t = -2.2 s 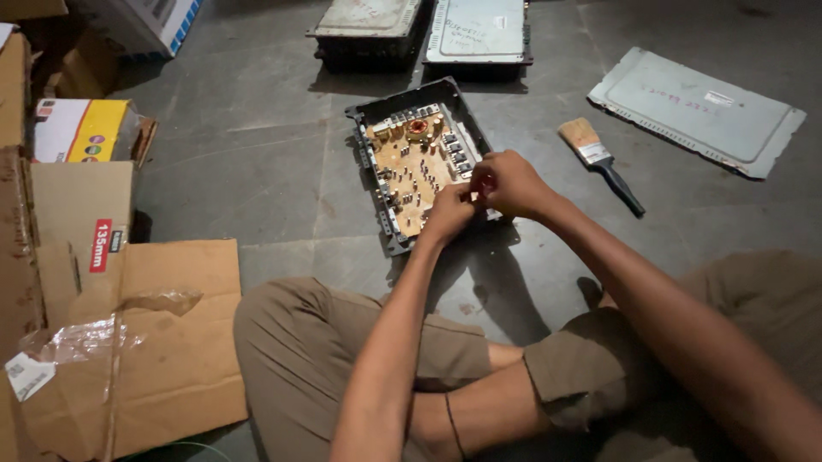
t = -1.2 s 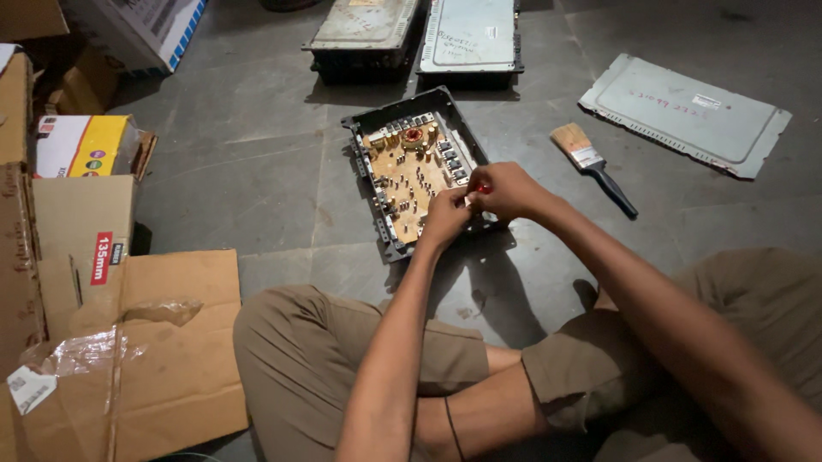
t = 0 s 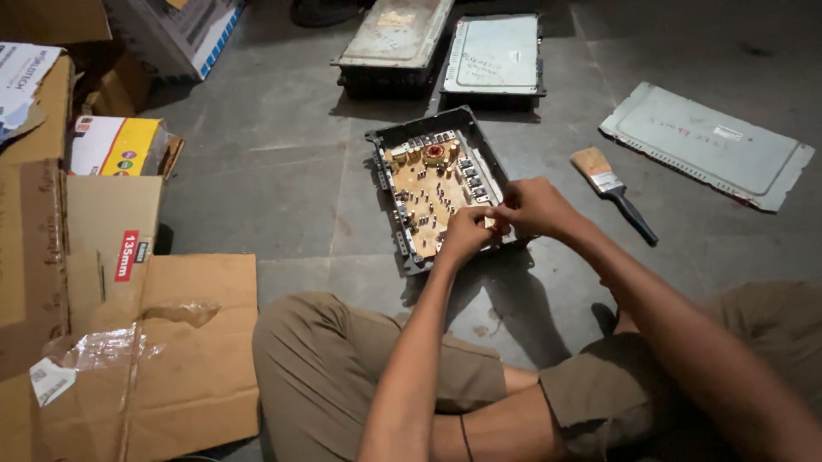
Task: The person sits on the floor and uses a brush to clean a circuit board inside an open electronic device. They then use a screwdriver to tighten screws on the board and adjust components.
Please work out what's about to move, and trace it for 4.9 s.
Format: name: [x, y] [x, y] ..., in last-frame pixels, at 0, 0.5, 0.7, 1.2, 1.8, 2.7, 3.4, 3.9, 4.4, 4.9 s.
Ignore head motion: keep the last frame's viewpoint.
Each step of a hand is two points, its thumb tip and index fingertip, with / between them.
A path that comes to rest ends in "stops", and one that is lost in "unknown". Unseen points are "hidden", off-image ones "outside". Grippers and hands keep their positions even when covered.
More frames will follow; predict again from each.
left hand: [495, 229]/[503, 220] [491, 229]/[498, 215] stops
right hand: [495, 211]/[509, 209] [494, 214]/[511, 208] [491, 218]/[508, 211] [486, 218]/[504, 211] [484, 210]/[496, 203] [497, 220]/[494, 198] [494, 215]/[494, 203] [493, 217]/[495, 201] [492, 216]/[490, 205] [488, 214]/[499, 196]

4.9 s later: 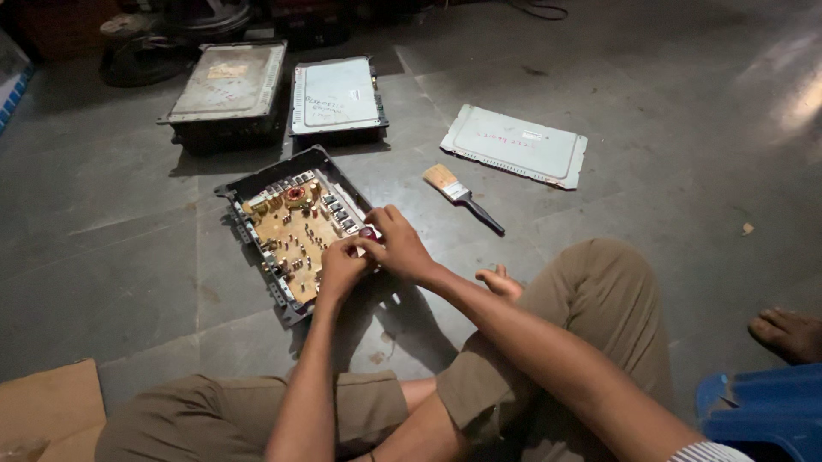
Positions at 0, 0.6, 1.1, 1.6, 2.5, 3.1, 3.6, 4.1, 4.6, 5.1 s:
red-handled screwdriver: [369, 235] [367, 234] [367, 229] [366, 237] [375, 233] [374, 240] [386, 226] [374, 235] [361, 242] [337, 263]
left hand: [372, 255]/[369, 241] [370, 248]/[365, 237] [371, 250]/[369, 237] [370, 252]/[367, 240] [372, 251]/[370, 239] [369, 259]/[371, 247] [373, 253]/[370, 250] [263, 241]/[265, 249] [269, 244]/[267, 224] [287, 237]/[297, 237]
right hand: [361, 242]/[369, 222] [361, 239]/[361, 227] [365, 236]/[362, 224] [366, 234]/[358, 229] [369, 236]/[371, 224] [378, 241]/[362, 228] [394, 218]/[386, 206] [380, 226]/[376, 213] [367, 237]/[367, 221] [344, 260]/[342, 240]

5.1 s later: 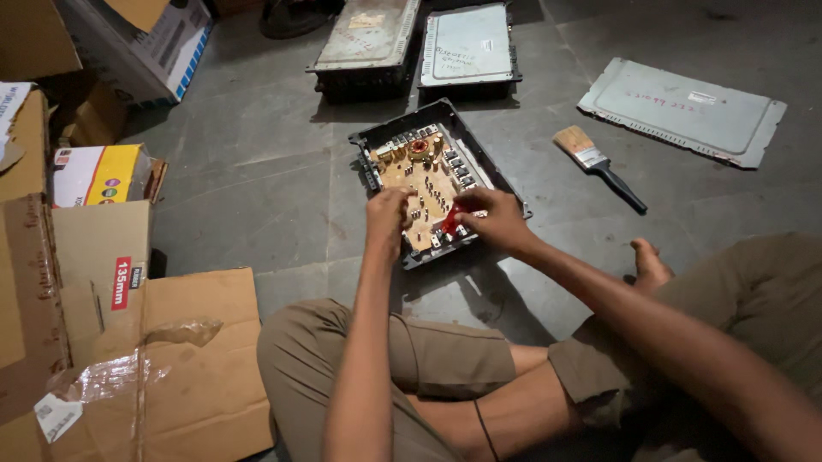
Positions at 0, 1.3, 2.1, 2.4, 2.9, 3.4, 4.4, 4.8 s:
red-handled screwdriver: [451, 221] [445, 225] [440, 228] [438, 228] [440, 218] stops
left hand: [406, 192]/[415, 193] [421, 218]/[418, 212] [430, 233]/[433, 217] [434, 235]/[430, 218] [432, 235]/[432, 221] [435, 236]/[431, 227] [441, 228]/[434, 217] [437, 236]/[428, 224]
right hand: [459, 218]/[457, 198] [454, 223]/[450, 206] [445, 230]/[437, 215] [436, 224]/[428, 211] [432, 219]/[441, 210] [433, 221]/[432, 212] [437, 224]/[428, 217] [433, 220]/[439, 214]

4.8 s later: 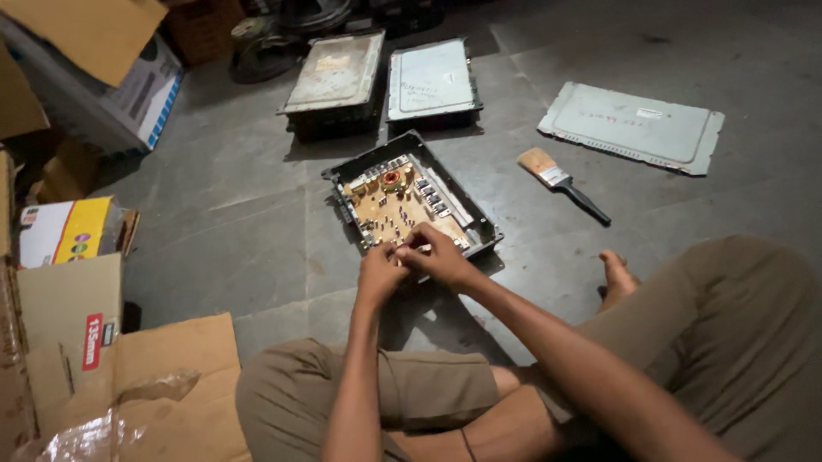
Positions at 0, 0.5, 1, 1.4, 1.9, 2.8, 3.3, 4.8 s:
red-handled screwdriver: [405, 253] [403, 249] [406, 250] [405, 246] [403, 251] [404, 253] [413, 247] [464, 210]
right hand: [400, 252]/[406, 245] [395, 252]/[397, 243] [410, 244]/[400, 238] [403, 253]/[404, 237] [406, 239]/[396, 238] [405, 248]/[403, 240] [411, 253]/[404, 233] [469, 186]/[468, 185]

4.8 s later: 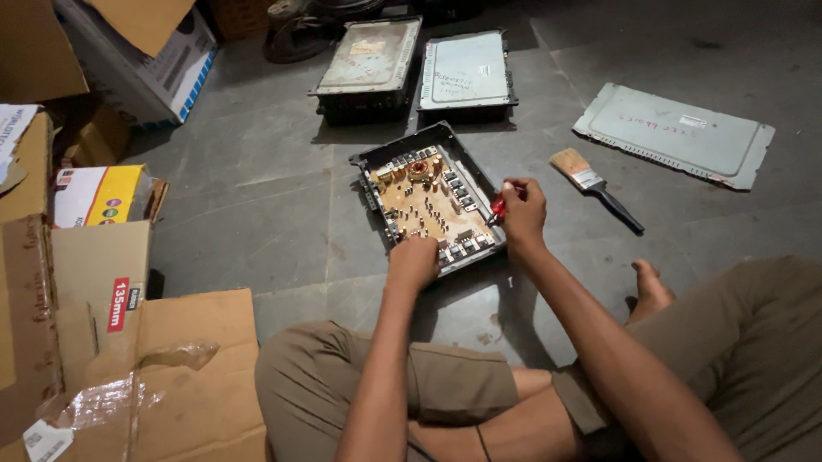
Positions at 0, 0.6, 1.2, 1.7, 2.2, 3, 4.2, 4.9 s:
red-handled screwdriver: [498, 207] [506, 204] [505, 206] [507, 207] [514, 214] [521, 207] hidden hidden
open black device with circuit board: [434, 201] [434, 201] [434, 201] [434, 201] [434, 201] [434, 201] [434, 204] [460, 231]
left hand: [432, 260]/[431, 258] [430, 262]/[427, 261] [434, 257]/[428, 259] [437, 260]/[431, 257] [394, 222]/[390, 233] [359, 224]/[364, 222] [401, 247]/[399, 252] [398, 231]/[389, 243]
right hand: [507, 183]/[505, 181] [516, 183]/[514, 185] [516, 182]/[514, 183] [517, 182]/[515, 185] [514, 206]/[520, 208] [514, 211]/[523, 207] [519, 229]/[518, 226] [525, 220]/[533, 236]

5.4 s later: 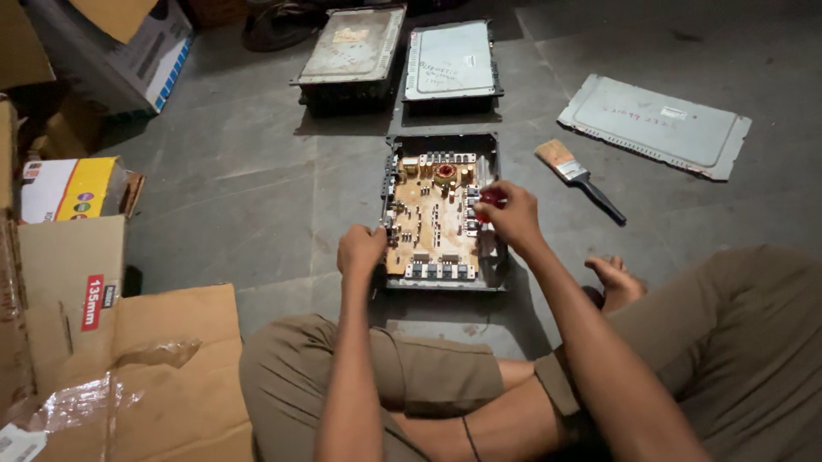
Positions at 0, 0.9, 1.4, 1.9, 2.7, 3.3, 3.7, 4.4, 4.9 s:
red-handled screwdriver: [488, 205] [489, 208] [472, 220] [477, 215] [480, 217] [490, 212] [484, 207] hidden hidden
left hand: [381, 229]/[372, 244] [380, 232]/[373, 240] [459, 230]/[447, 218] [471, 228]/[470, 206] [476, 229]/[473, 206] [489, 223]/[487, 208] [476, 223]/[479, 209] [465, 217]/[472, 217] [470, 220]/[471, 214]
right hand: [479, 206]/[485, 192] [479, 212]/[485, 196] [466, 210]/[466, 201] [474, 215]/[476, 201] [477, 202]/[479, 203] [493, 202]/[483, 201] [481, 199]/[483, 195] [474, 170]/[477, 180] [462, 174]/[462, 184]

